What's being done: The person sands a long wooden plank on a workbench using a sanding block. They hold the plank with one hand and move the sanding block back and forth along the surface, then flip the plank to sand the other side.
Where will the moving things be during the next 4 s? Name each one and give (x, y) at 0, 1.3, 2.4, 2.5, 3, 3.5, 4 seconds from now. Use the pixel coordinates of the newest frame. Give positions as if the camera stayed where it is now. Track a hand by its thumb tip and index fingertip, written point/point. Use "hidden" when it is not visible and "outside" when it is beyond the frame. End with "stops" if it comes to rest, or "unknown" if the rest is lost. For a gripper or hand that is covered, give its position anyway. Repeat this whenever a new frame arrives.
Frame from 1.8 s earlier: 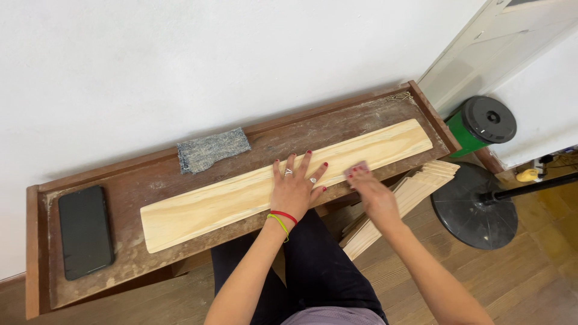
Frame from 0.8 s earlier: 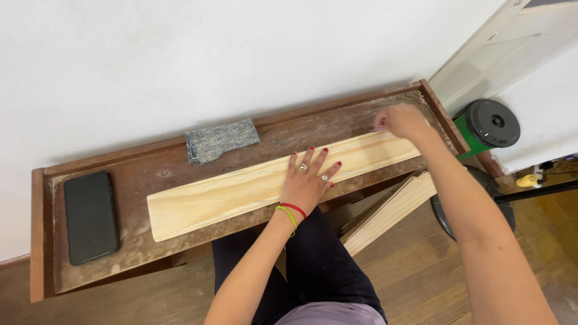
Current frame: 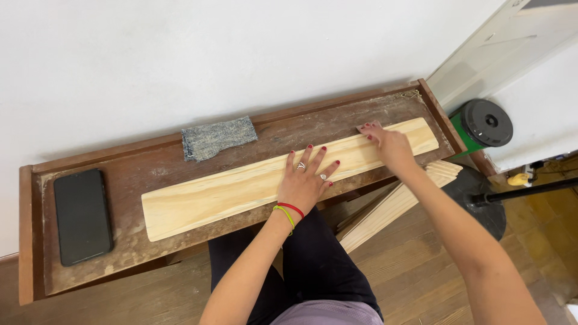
small purple sanding block: (369, 129) (395, 141) (385, 159) (378, 163) (374, 164) (375, 163) (371, 145)
right hand: (372, 142)/(357, 136) (400, 149)/(390, 143) (387, 166)/(380, 167) (380, 171)/(373, 172) (375, 169)/(368, 172) (374, 169)/(368, 171) (373, 157)/(366, 153)

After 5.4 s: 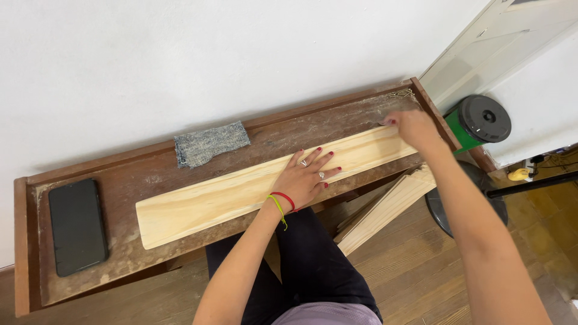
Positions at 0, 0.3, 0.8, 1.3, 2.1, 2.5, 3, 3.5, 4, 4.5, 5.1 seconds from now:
small purple sanding block: (390, 122) (394, 132) (390, 137) (391, 139) (406, 139) (409, 149) (401, 160) (387, 160) (381, 161) (412, 147) (402, 138)
right hand: (397, 121)/(381, 125) (395, 146)/(387, 138) (397, 147)/(388, 143) (397, 148)/(390, 144) (409, 144)/(405, 142) (411, 155)/(407, 152) (402, 162)/(398, 162) (384, 165)/(383, 166) (376, 168)/(374, 169) (412, 156)/(407, 150) (412, 151)/(400, 145)

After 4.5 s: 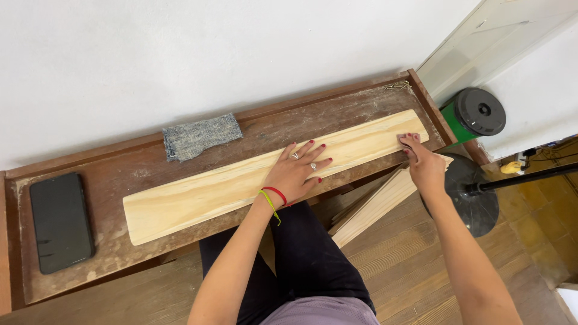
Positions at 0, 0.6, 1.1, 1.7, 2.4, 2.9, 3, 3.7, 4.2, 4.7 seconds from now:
small purple sanding block: (408, 139) (398, 131) (392, 124) (400, 111) (401, 110) (413, 121) (421, 121) (415, 136) (420, 135) (398, 131)
right hand: (408, 148)/(403, 142) (407, 143)/(396, 137) (401, 135)/(387, 128) (411, 110)/(395, 110) (410, 122)/(398, 114) (420, 133)/(410, 126) (427, 129)/(418, 123) (421, 148)/(409, 140) (423, 146)/(414, 138) (406, 142)/(392, 135)

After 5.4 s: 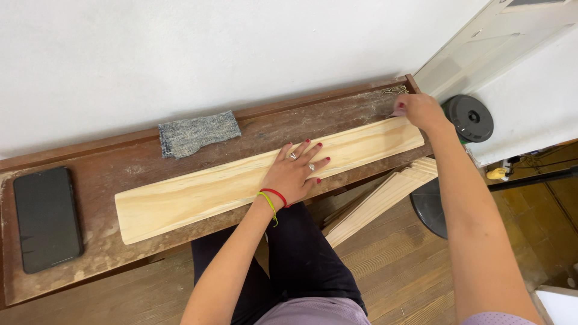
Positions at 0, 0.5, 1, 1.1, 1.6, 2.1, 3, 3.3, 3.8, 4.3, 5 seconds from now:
small purple sanding block: (399, 111) (389, 116) (404, 120) (408, 119) (408, 124) (410, 132) (415, 148) (418, 147) (404, 129) (390, 120) (383, 116)
right hand: (410, 106)/(396, 109) (394, 113)/(379, 112) (409, 128)/(398, 122) (415, 126)/(404, 118) (413, 131)/(403, 125) (417, 140)/(407, 134) (417, 156)/(408, 149) (421, 157)/(412, 149) (409, 136)/(397, 130) (397, 118)/(386, 117) (393, 112)/(376, 116)

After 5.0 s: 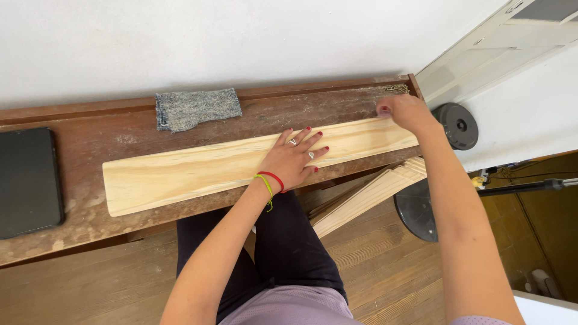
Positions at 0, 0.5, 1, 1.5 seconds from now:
small purple sanding block: (384, 112) (378, 116) (377, 119) (372, 125)
right hand: (394, 109)/(377, 111) (389, 116)/(370, 117) (381, 132)/(367, 124) (376, 137)/(361, 128)

